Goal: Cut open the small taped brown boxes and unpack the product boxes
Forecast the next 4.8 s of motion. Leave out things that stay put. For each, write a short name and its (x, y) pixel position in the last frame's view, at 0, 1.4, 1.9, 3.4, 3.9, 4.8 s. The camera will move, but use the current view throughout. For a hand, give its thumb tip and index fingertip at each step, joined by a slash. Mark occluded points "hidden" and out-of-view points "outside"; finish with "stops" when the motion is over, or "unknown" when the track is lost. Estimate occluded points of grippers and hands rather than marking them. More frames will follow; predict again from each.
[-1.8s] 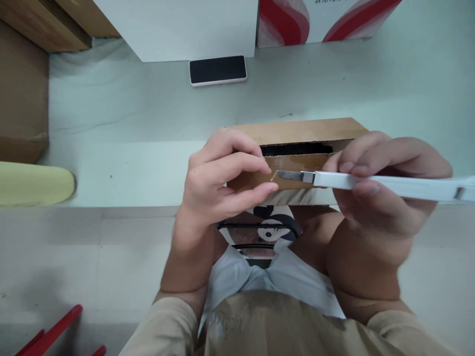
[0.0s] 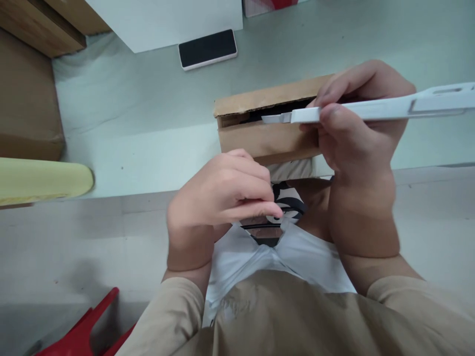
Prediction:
left hand: (293, 217)/(261, 217) (286, 200)/(291, 207) (321, 210)/(304, 216) (256, 119)/(266, 166) (286, 121)/(281, 156) (298, 152)/(281, 154)

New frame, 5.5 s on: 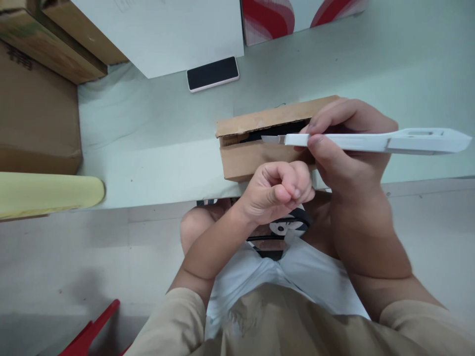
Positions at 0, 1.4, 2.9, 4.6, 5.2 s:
white utility knife: (367, 141) (366, 140) (427, 87) hidden hidden
small brown cardboard box: (277, 138) (277, 138) (277, 138) (282, 140) (284, 147)
left hand: (300, 186)/(280, 197) (345, 213)/(347, 203) (178, 131)/(196, 131) (225, 140)/(218, 141) (215, 160)/(246, 158)
right hand: (302, 140)/(310, 138) (303, 137)/(308, 139) (462, 89)/(431, 90) unknown

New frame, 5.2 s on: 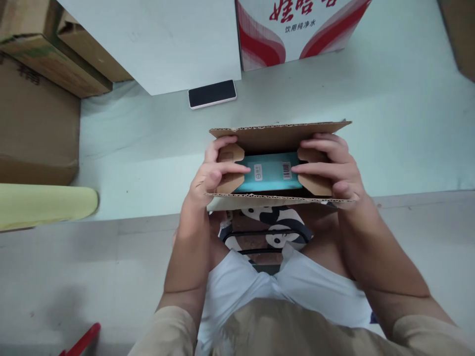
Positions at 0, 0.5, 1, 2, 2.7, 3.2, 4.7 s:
small brown cardboard box: (278, 166) (272, 167) (283, 170) (262, 171) (263, 165) (264, 162) (282, 122)
teal and white product box: (270, 172) (270, 172) (270, 172) hidden (287, 155) (271, 147) (245, 314)
left hand: (214, 177)/(242, 174) (185, 159)/(202, 177) (226, 155)/(223, 157) unknown
right hand: (338, 190)/(296, 175) (358, 190)/(317, 175) (337, 191)/(308, 178) (281, 210)/(301, 145) (275, 200)/(300, 140) (275, 199)/(302, 140) (299, 272)/(269, 235)

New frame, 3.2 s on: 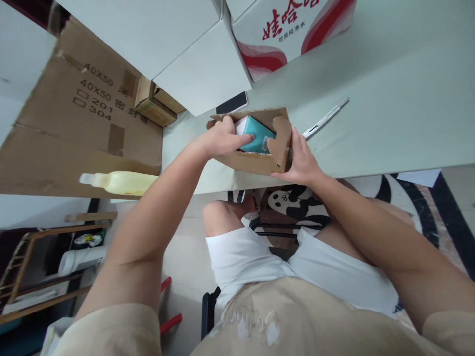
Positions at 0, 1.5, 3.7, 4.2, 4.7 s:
small brown cardboard box: (252, 146) (261, 115) stops
teal and white product box: (254, 134) (219, 243) outside (416, 52) hidden
left hand: (256, 140)/(240, 134) (194, 238)/(211, 210) (204, 132)/(214, 149) (224, 133)/(223, 147) (227, 133)/(225, 143)
right hand: (270, 178)/(290, 126) (264, 219)/(256, 200) outside (452, 58)/(429, 83) unknown

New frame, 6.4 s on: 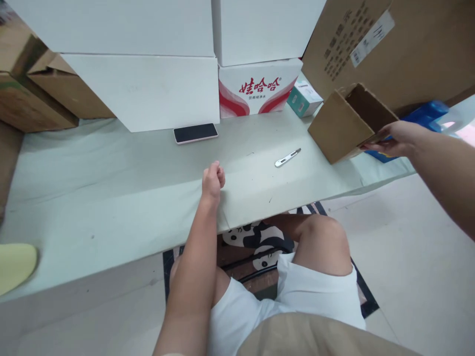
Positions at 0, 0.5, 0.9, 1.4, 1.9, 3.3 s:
small brown cardboard box: (350, 124) (322, 95) (304, 83) stops
small brown box with clear tape: (76, 87) (76, 87) (76, 87) (76, 87) (57, 87) (218, 173)
left hand: (218, 161)/(214, 178) (220, 158)/(215, 175) (221, 159)/(218, 175) (192, 174)/(193, 192) (142, 186)/(146, 204) (159, 174)/(160, 156)
right hand: (378, 139)/(368, 133) (348, 100)/(341, 97) unknown

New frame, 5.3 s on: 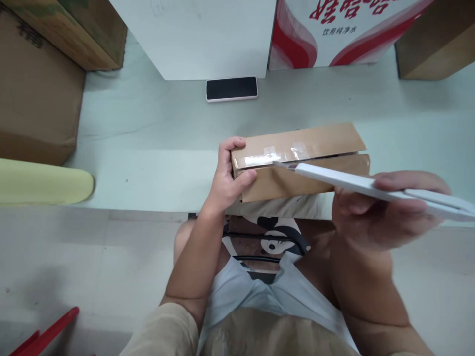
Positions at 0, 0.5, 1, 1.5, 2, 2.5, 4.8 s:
white utility knife: (375, 188) (363, 192) (352, 196) (363, 191) (413, 146) (325, 129) (325, 129)
small brown box with clear tape: (301, 162) (283, 164) (280, 171) (287, 171) (307, 167) (315, 165) hidden
left hand: (254, 176)/(243, 146) (255, 184)/(243, 146) (255, 181)/(246, 146) (254, 184)/(242, 146) (250, 178)/(240, 143) (245, 174)/(235, 143) (257, 187)/(275, 156)

